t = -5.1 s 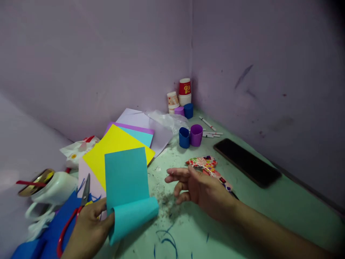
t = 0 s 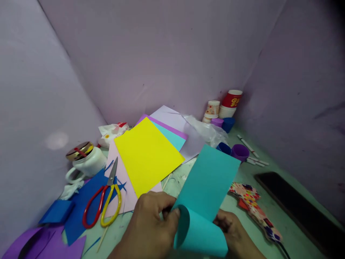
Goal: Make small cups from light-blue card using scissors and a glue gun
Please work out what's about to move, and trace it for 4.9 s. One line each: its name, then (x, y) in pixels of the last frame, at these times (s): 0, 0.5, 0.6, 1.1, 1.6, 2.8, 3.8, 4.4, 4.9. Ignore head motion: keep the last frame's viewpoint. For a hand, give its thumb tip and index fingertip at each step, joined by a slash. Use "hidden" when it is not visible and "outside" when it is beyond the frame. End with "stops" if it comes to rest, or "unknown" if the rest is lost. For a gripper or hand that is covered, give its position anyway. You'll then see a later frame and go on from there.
light-blue card strip with rolled end: (202, 207) (192, 197) (184, 195) (169, 199) (173, 198) (182, 196) (182, 194) (179, 201) (179, 201)
colorful patterned glue gun: (252, 204) (252, 204) (252, 204) (244, 196) (254, 209) (201, 200) (199, 201) (207, 197) (235, 181)
left hand: (175, 210)/(176, 225) (164, 198)/(169, 209) (160, 196)/(164, 203) (153, 204)/(152, 203) (154, 199)/(157, 203) (159, 202)/(164, 212) (159, 203)/(164, 212) (157, 202)/(163, 209) (161, 204)/(164, 211)
right hand: (197, 235)/(194, 227) (217, 239)/(203, 201) (236, 233)/(222, 205) (248, 209)/(254, 212) (259, 227)/(247, 224) (206, 215)/(190, 196) (203, 211)/(194, 207) (210, 210)/(198, 198) (237, 189)/(236, 189)

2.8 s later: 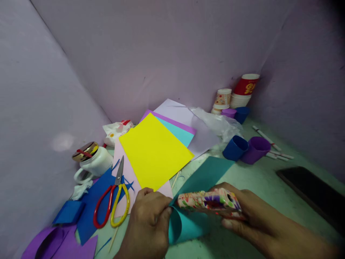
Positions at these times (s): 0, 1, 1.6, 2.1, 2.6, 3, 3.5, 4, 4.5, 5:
light-blue card strip with rolled end: (194, 198) (194, 195) (191, 203) (192, 203) (200, 208) (208, 213) (225, 223) (219, 217) (217, 215) (215, 216)
colorful patterned glue gun: (216, 201) (214, 203) (223, 198) (253, 178) (257, 187) stops
left hand: (169, 205)/(175, 215) (169, 206)/(175, 215) (167, 205)/(174, 211) (171, 206)/(174, 214) (182, 213)/(185, 212) (190, 219)/(194, 222) (181, 245)/(191, 244) (188, 249)/(197, 232) (194, 253)/(192, 225) (193, 256)/(194, 221)
right hand: (224, 220)/(203, 198) (221, 216)/(209, 210) (228, 214)/(212, 199) (258, 188)/(256, 187) outside/(204, 191) outside/(211, 189) (237, 243)/(238, 201) (233, 232)/(236, 203) (234, 232)/(233, 206) (234, 232)/(232, 205)

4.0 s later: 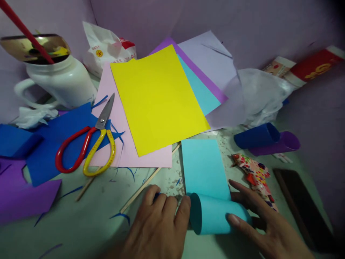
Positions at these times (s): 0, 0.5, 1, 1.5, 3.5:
left hand: (179, 216)/(190, 201) (181, 219)/(184, 193) (178, 219)/(187, 190) (177, 218)/(187, 191) (179, 204)/(188, 199)
right hand: (228, 210)/(228, 183) (226, 208)/(224, 184) (226, 208)/(227, 184) (227, 208)/(227, 180) (217, 221)/(223, 202)

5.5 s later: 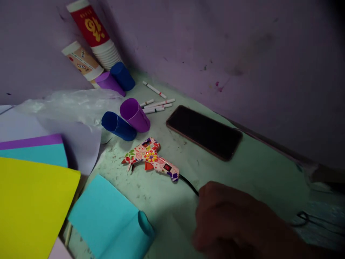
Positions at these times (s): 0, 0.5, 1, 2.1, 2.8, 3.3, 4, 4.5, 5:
dark-blue card tube: (119, 126) (119, 126) (119, 126) (119, 126) (119, 126) (119, 126) (164, 174) (137, 195) (139, 231)
purple card tube: (135, 115) (135, 115) (135, 115) (135, 115) (135, 115) (134, 122) (154, 194) (135, 201) (118, 258)
right hand: (195, 238)/(198, 254) (187, 231)/(201, 251) (146, 219)/(138, 218) (142, 230)/(147, 223) (152, 225)/(134, 216) (123, 128)/(117, 114) unknown

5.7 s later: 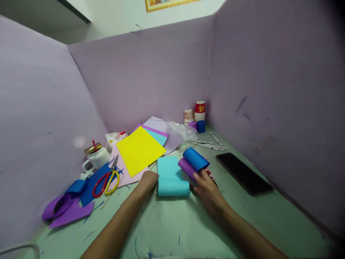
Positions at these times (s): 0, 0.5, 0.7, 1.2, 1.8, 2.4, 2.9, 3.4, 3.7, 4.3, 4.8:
light-blue card strip with rolled end: (169, 178) (167, 178) (151, 169) (125, 172) (139, 164) (131, 175) (140, 180) (141, 179) (141, 179) (152, 170) (147, 175)
dark-blue card tube: (196, 159) (216, 155) (215, 154) (210, 158) (181, 172) (178, 171) (179, 174) stops
purple card tube: (188, 168) (203, 160) (203, 160) (198, 166) (180, 188) (175, 190) (178, 189) stops
right hand: (194, 172)/(189, 162) (210, 170)/(208, 157) (213, 169)/(210, 157) (206, 173)/(204, 165) (187, 179)/(189, 167) (175, 179)/(177, 174) (142, 214)/(151, 164) (145, 213)/(148, 172) (145, 214)/(147, 174) (146, 202)/(146, 176) (143, 208)/(144, 185)

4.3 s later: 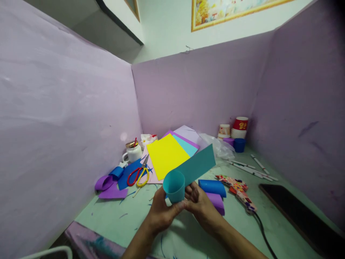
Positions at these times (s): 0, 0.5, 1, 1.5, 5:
light-blue card strip with rolled end: (186, 176) (181, 179) (179, 177) (182, 178) (153, 157)
red and yellow scissors: (142, 171) (142, 171) (142, 171) (142, 171) (132, 185)
left hand: (186, 203)/(184, 191) (186, 205)/(187, 195) (174, 186)/(171, 174) (175, 187)/(172, 175) (138, 176)/(135, 171)
right hand: (182, 202)/(180, 179) (179, 207)/(178, 187) (178, 199)/(176, 192) (176, 199)/(179, 193) (175, 161)/(175, 159)

